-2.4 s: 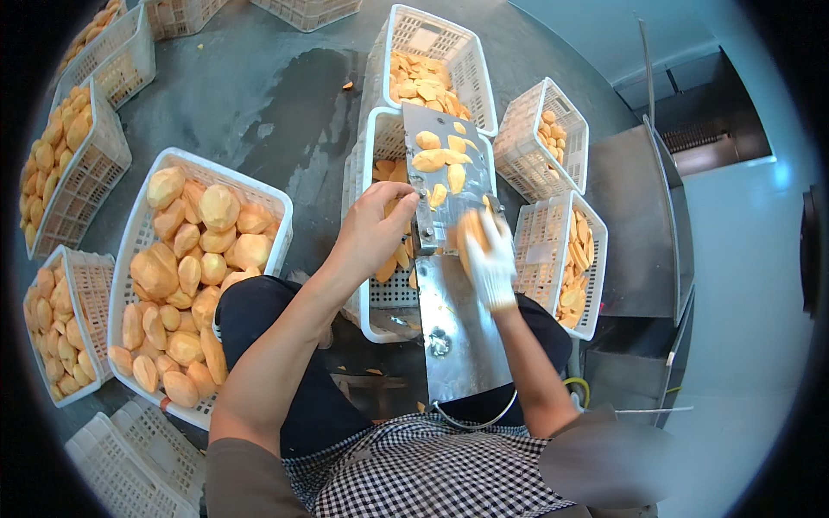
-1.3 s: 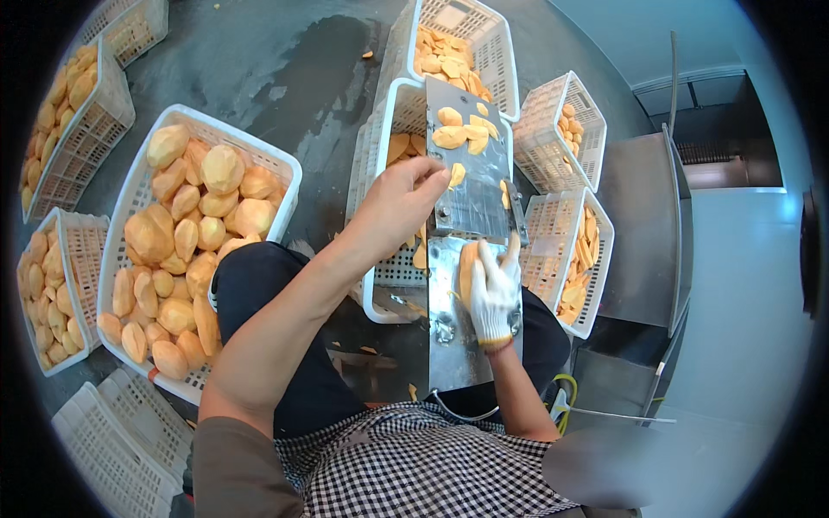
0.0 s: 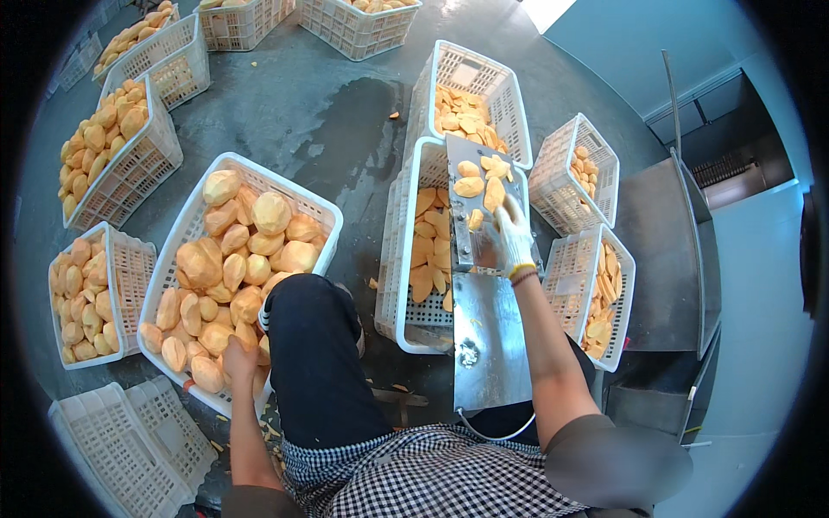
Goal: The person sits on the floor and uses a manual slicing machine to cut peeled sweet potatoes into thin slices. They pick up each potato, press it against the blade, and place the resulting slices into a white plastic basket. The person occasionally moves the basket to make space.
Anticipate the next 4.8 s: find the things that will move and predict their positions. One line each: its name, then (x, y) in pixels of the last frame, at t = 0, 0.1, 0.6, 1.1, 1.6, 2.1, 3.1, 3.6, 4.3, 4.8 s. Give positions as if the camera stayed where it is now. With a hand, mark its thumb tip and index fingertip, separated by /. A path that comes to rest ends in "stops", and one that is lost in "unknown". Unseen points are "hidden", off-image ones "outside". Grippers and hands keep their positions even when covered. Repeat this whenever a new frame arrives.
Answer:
long peeled sweet potato: (246, 341) (247, 348) (202, 398) (515, 324) (502, 250) (502, 274) hidden hidden hidden hidden
oblong peeled sweet potato: (190, 313) (190, 313) (190, 313) (190, 313) (190, 313) (190, 313) (190, 313) (190, 313) (380, 239) (498, 284)
left hand: (253, 345)/(239, 346) (249, 342)/(238, 345) (221, 355)/(243, 354) (421, 241)/(445, 301) (437, 181)/(452, 209) (448, 192)/(459, 215) (445, 198)/(457, 213) (222, 254)/(202, 243) (356, 242)/(349, 208) (444, 205)/(437, 198)
right hand: (502, 208)/(505, 200) (502, 224)/(498, 215) (515, 278)/(508, 252) (505, 339)/(516, 304) (504, 253)/(504, 238) (509, 250)/(515, 234) (493, 271)/(511, 246) (493, 227)/(498, 213) (404, 240)/(409, 186) (506, 280)/(508, 261)

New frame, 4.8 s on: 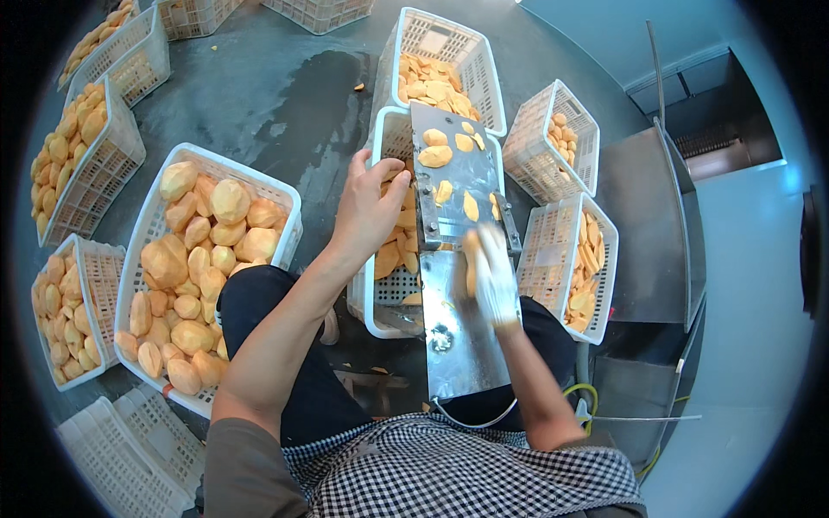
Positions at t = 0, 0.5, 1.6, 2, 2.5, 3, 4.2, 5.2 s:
oblong peeled sweet potato: (475, 260) (473, 241) hidden hidden hidden hidden hidden hidden
oblong peeled sweet potato: (140, 313) (140, 313) (150, 303) (154, 299) (456, 264) (470, 219) (465, 253) hidden
left hand: (412, 178)/(406, 170) (423, 182)/(423, 181) (161, 294)/(138, 286) (156, 294)/(154, 286) (401, 199)/(422, 216) (380, 172)/(387, 176) (403, 173)/(416, 182) (251, 197)/(259, 186)
right hand: (484, 256)/(486, 236) (480, 237)/(480, 215) (469, 187)/(468, 170) (474, 189)/(476, 174) (460, 254)/(467, 215) (475, 220)/(475, 203) (470, 229)/(477, 214) (481, 219)/(487, 200)

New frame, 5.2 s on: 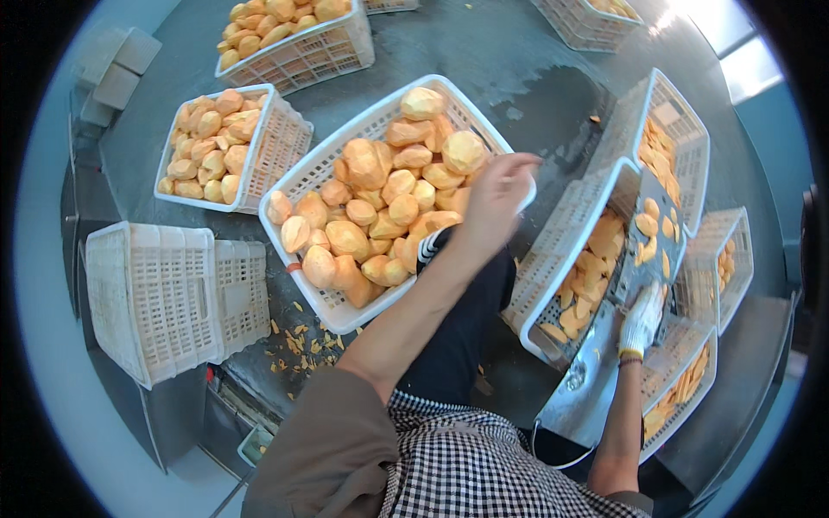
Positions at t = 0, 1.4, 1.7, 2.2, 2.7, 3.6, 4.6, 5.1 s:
rounded peeled sweet potato: (319, 267) (603, 368) (634, 293) (623, 326) hidden hidden hidden hidden
small oval peeled sweet potato: (295, 234) (295, 234) (295, 234) (295, 234) (295, 234) hidden (645, 275) (648, 273)
left hand: (523, 173)/(530, 167) (630, 224)/(626, 223) (633, 218)/(628, 217) (637, 230)/(633, 233) (643, 229)/(640, 235) (304, 244)/(301, 218) (641, 228)/(640, 236) (643, 234)/(640, 242)
right hand: (644, 296)/(656, 283) (619, 359)/(637, 350) (647, 287)/(657, 281) (638, 312)/(650, 298) (632, 322)/(649, 303) (649, 266)/(658, 252) (653, 280)/(666, 274) (649, 289)/(658, 274)

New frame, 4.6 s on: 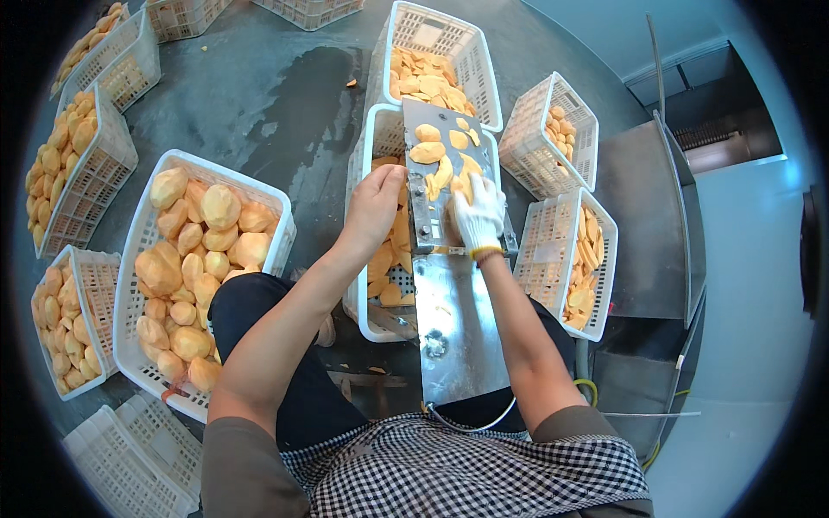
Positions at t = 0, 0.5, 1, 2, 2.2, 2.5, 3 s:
bunch of sweet potato end slices: (443, 154) (443, 154) (443, 154) (443, 154) (443, 154) (447, 152) (434, 117)
left hand: (394, 168)/(406, 174) (397, 174)/(406, 180) (380, 159)/(391, 164) (382, 165)/(397, 171) (386, 166)/(400, 173) (379, 170)/(393, 176) (366, 186)/(383, 189)
right hand: (463, 198)/(474, 183) (465, 208)/(465, 189) (462, 238)/(454, 217) (452, 220)/(468, 198) (450, 202)/(467, 187) (444, 171)/(469, 159) (421, 129)/(449, 112)

